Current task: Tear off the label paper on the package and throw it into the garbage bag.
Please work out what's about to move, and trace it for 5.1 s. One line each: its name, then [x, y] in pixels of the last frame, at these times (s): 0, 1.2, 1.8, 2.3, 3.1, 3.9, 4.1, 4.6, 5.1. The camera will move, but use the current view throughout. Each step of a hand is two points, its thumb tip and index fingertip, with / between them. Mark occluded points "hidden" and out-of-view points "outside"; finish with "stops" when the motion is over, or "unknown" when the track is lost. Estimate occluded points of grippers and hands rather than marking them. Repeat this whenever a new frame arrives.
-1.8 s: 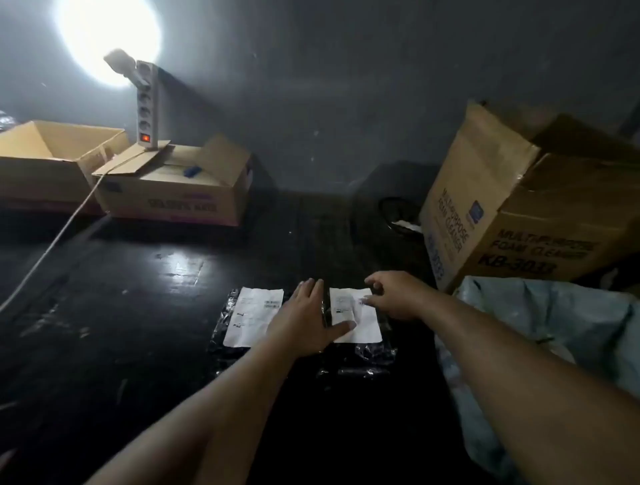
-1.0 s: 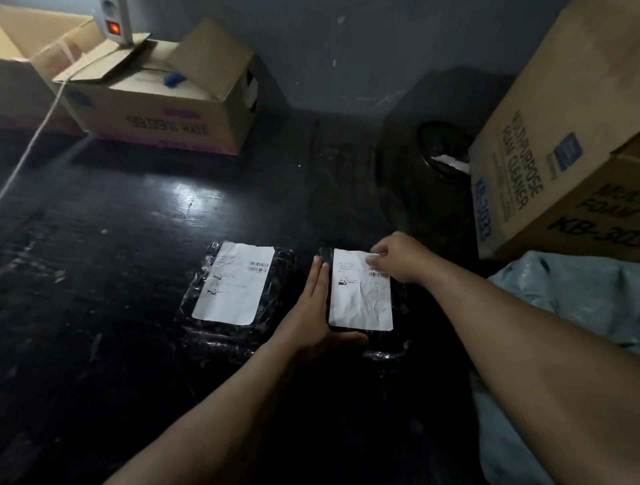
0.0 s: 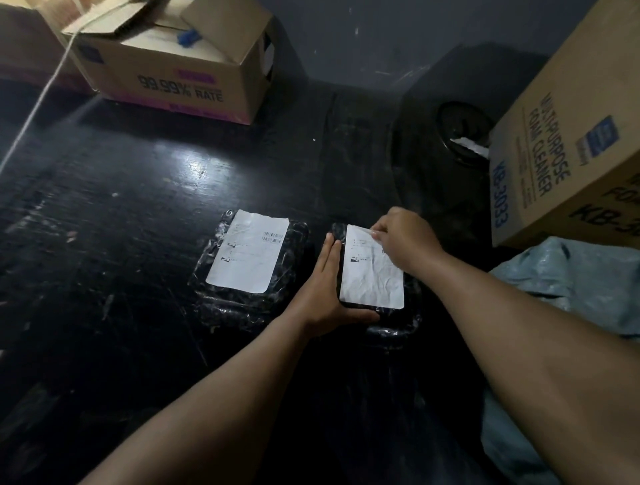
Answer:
white shipping label: [371, 270] [371, 284] [372, 289] [377, 308] [374, 305] [369, 306] [369, 303] [368, 303] [370, 309]
left hand: [378, 315]/[339, 235] [377, 314]/[335, 245] [377, 317]/[336, 250] [379, 318]/[336, 251] [372, 327]/[338, 250] [368, 323]/[338, 249] [369, 324]/[339, 251] [369, 324]/[341, 245] [364, 326]/[338, 250]
right hand: [374, 227]/[373, 231] [377, 270]/[373, 268] [389, 276]/[378, 269] [391, 294]/[383, 288] [397, 290]/[392, 287] [391, 289]/[382, 289] [389, 287]/[381, 282] [401, 287]/[383, 284] [405, 300]/[391, 301]

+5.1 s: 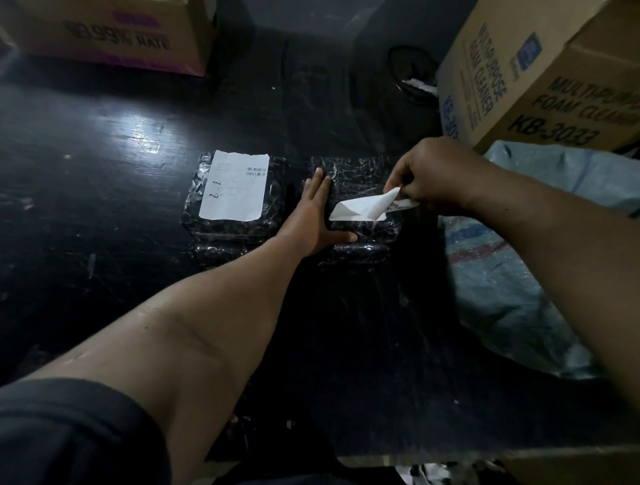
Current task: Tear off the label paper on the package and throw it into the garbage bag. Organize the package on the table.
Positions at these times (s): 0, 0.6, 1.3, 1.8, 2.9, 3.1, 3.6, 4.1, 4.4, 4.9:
white shipping label: [367, 207] [464, 182] outside outside outside [592, 250] stops
left hand: [356, 240]/[324, 177] [366, 238]/[334, 171] [615, 244]/[553, 202] [601, 250]/[540, 210] [596, 252]/[542, 216] [594, 253]/[542, 218] [596, 242]/[542, 202] [360, 311]/[327, 275] [329, 362]/[299, 319] [325, 354]/[297, 309]
right hand: [396, 193]/[384, 197] [540, 143]/[525, 143] outside outside outside outside outside [407, 213]/[417, 191] [383, 208]/[398, 196] [365, 204]/[389, 181]

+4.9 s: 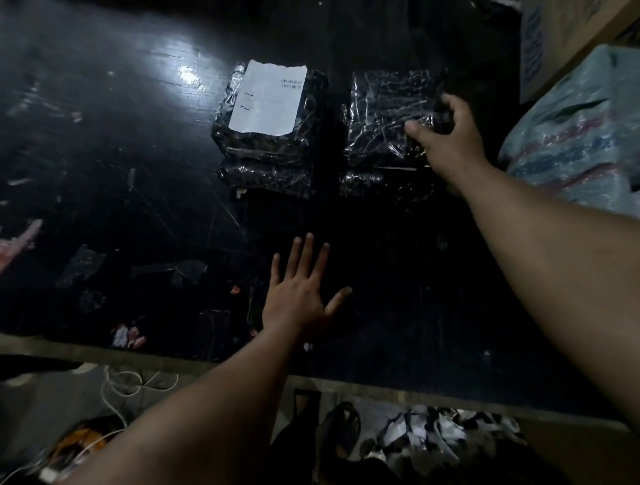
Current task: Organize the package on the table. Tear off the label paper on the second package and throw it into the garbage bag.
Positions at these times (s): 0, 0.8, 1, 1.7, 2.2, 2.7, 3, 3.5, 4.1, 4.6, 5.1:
black plastic-wrapped package: [394, 118] [407, 282] [401, 293] stops
left hand: [347, 286]/[321, 240] [328, 283]/[314, 247] [326, 282]/[312, 247] [336, 239]/[317, 236] [398, 181]/[348, 120] stops
right hand: [406, 122]/[438, 99] [433, 306]/[449, 277] [423, 319]/[440, 287] [432, 245]/[437, 234] [405, 120]/[414, 100] [383, 111]/[388, 102] [391, 109]/[389, 106] [390, 104]/[389, 106] [389, 110]/[387, 111] [388, 116]/[385, 116] [388, 120]/[385, 123]

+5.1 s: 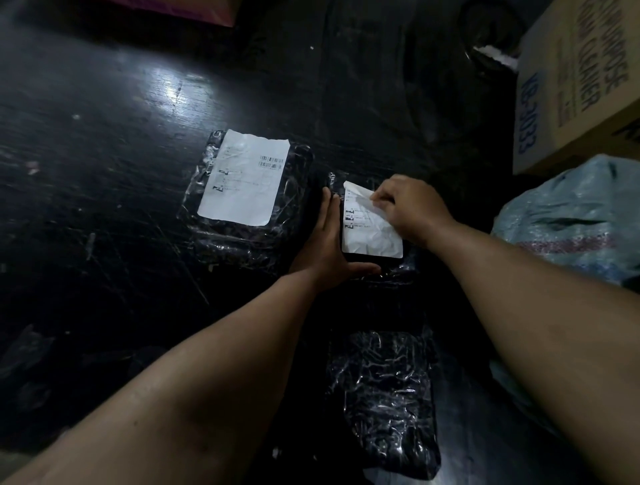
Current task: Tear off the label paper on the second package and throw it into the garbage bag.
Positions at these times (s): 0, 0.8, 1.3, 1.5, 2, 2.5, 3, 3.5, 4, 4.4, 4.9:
white shipping label: [371, 223] [369, 227] [374, 224] [373, 225] [372, 230] [374, 230] [374, 229] [373, 234] [375, 225] [371, 237] [371, 241]
right hand: [375, 199]/[372, 199] [374, 214]/[369, 213] [383, 195]/[381, 185] [380, 192]/[375, 158] [376, 210]/[371, 207] [379, 204]/[381, 201] [383, 199]/[377, 199] [380, 222]/[377, 218] [392, 187]/[388, 178] [380, 224]/[380, 219] [386, 230]/[384, 227]

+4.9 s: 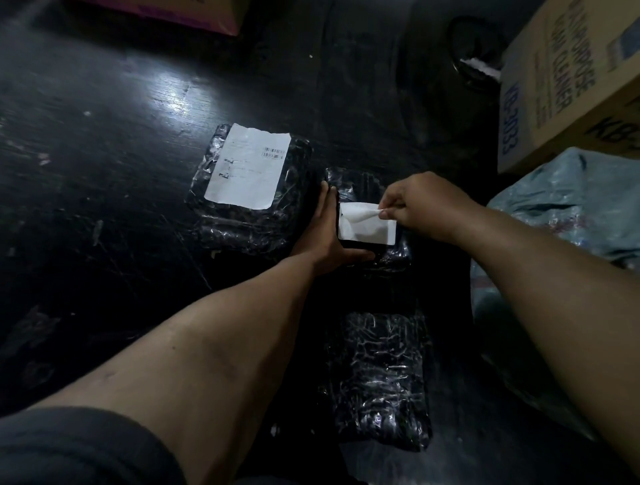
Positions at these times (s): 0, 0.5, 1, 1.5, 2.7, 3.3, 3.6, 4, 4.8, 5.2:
white shipping label: [366, 223] [366, 225] [367, 221] [368, 226] [375, 223] [380, 222] [384, 220] [428, 182] outside outside
left hand: [371, 253]/[329, 187] [372, 252]/[328, 186] [371, 253]/[329, 187] [374, 250]/[329, 186] [374, 251]/[329, 187] [373, 254]/[330, 188] [372, 254]/[330, 188] [371, 257]/[328, 188] [607, 249]/[542, 190] outside/[622, 223]
right hand: [380, 216]/[378, 213] [380, 217]/[380, 217] [396, 204]/[391, 203] [395, 219]/[391, 217] [409, 209]/[406, 208] [420, 204]/[416, 204] [429, 200]/[424, 200] [480, 159]/[474, 155] outside outside

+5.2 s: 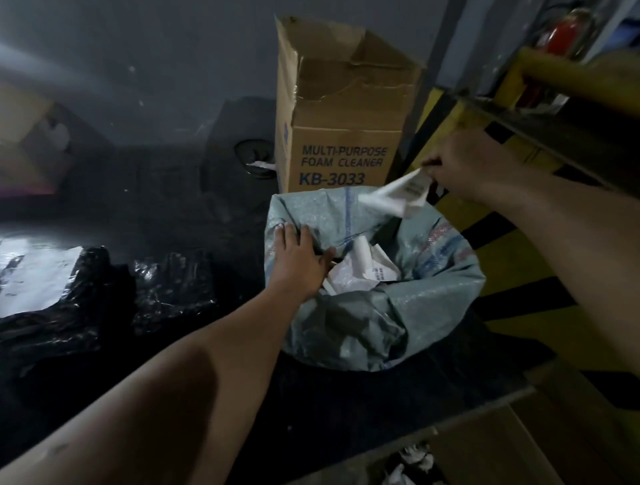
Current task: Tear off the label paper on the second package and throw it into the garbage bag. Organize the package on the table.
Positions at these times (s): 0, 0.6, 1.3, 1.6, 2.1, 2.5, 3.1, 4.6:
white shipping label: [399, 194] [389, 213] [396, 217] [387, 221] [358, 257] [358, 257] hidden hidden
black plastic-wrapped package: [174, 290] [174, 290] [174, 290] [174, 290] [174, 290] [174, 290] [168, 285] [169, 385]
left hand: [331, 245]/[299, 223] [331, 250]/[305, 231] [334, 249]/[301, 231] [335, 248]/[298, 228] [302, 237]/[280, 226] [135, 358]/[106, 342] [124, 405]/[110, 372] [116, 437]/[96, 403]
right hand: [426, 165]/[422, 161] [420, 183]/[414, 189] [413, 187]/[406, 186] [415, 190]/[413, 188] [339, 200]/[343, 191] [179, 284]/[190, 275] [169, 289]/[191, 270] [185, 399]/[209, 355]

